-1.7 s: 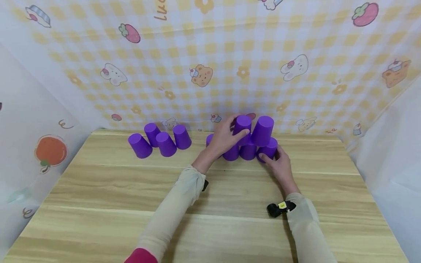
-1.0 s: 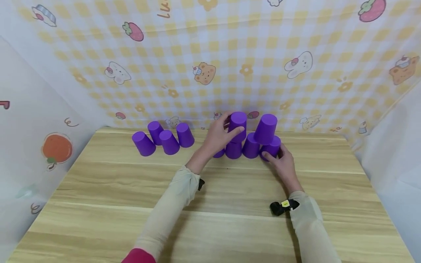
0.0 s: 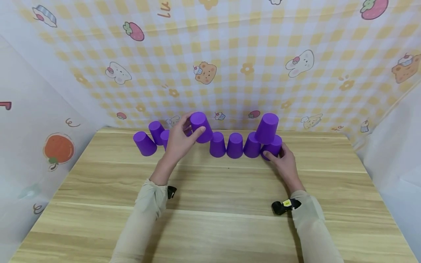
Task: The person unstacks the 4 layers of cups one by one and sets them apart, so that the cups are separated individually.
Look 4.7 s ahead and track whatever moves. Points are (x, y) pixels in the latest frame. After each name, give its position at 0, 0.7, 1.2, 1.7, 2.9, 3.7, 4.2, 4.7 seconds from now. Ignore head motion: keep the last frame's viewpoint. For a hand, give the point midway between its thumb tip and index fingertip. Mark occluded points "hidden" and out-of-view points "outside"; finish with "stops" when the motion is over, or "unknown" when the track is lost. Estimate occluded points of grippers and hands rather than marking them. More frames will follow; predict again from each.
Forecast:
purple plastic cup: (201, 127) (179, 133) (165, 141) (158, 148) (156, 152) stops
left hand: (198, 121) (175, 126) (159, 136) (152, 143) (149, 148) (145, 151) (151, 146) (193, 146)

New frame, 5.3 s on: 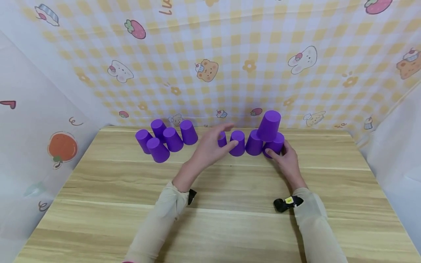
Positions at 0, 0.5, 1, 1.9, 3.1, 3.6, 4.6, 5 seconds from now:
purple plastic cup: (269, 126) (269, 126) (269, 126) (270, 125) (252, 119) (219, 119) (179, 133) (176, 145)
left hand: (234, 134) (251, 127) (263, 122) (271, 118) (252, 113) (217, 115) (174, 129) (170, 141)

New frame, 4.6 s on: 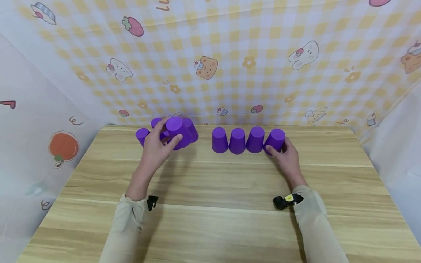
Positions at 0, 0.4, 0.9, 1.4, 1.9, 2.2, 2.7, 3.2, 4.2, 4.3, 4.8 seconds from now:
purple plastic cup: (178, 131) (176, 143) (176, 150) stops
left hand: (173, 128) (170, 140) (170, 146) (169, 147) (168, 146) (168, 144) (171, 139) (185, 135) (216, 133) stops

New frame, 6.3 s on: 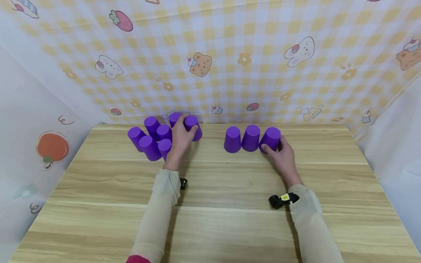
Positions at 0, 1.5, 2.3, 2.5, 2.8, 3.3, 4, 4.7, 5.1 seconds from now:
purple plastic cup: (193, 128) (187, 125) stops
purple plastic cup: (232, 140) (232, 140) (232, 140) (232, 140) (232, 140) (232, 139) (214, 136) (189, 137) (188, 139)
left hand: (189, 120) (181, 117) (211, 122) (220, 126) (228, 130) (231, 132) (212, 129) (184, 129) (181, 130)

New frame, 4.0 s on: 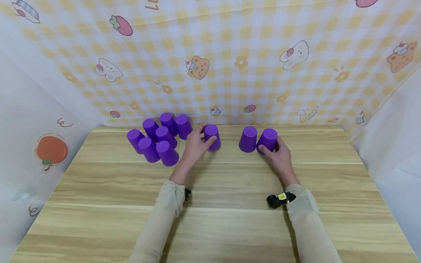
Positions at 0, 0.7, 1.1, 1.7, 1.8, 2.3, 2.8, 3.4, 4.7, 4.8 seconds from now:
purple plastic cup: (212, 137) (187, 139) (186, 140) stops
purple plastic cup: (248, 139) (248, 139) (248, 139) (248, 139) (248, 139) (248, 139) (248, 139) (248, 139) (221, 138) (216, 140)
left hand: (210, 131) (183, 130) (180, 131) (207, 134) (212, 135) (232, 136) (242, 135) (248, 134) (217, 135) (212, 136)

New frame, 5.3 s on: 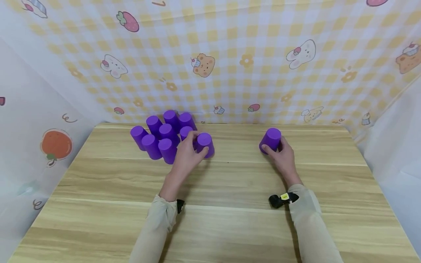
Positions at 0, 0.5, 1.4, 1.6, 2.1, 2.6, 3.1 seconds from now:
purple plastic cup: (205, 145) (196, 150) (187, 153) stops
purple plastic cup: (270, 140) (270, 140) (270, 140) (270, 140) (271, 140) (256, 135) (204, 129)
left hand: (201, 141) (192, 146) (181, 146) (181, 145) (175, 158) (164, 175) (165, 184)

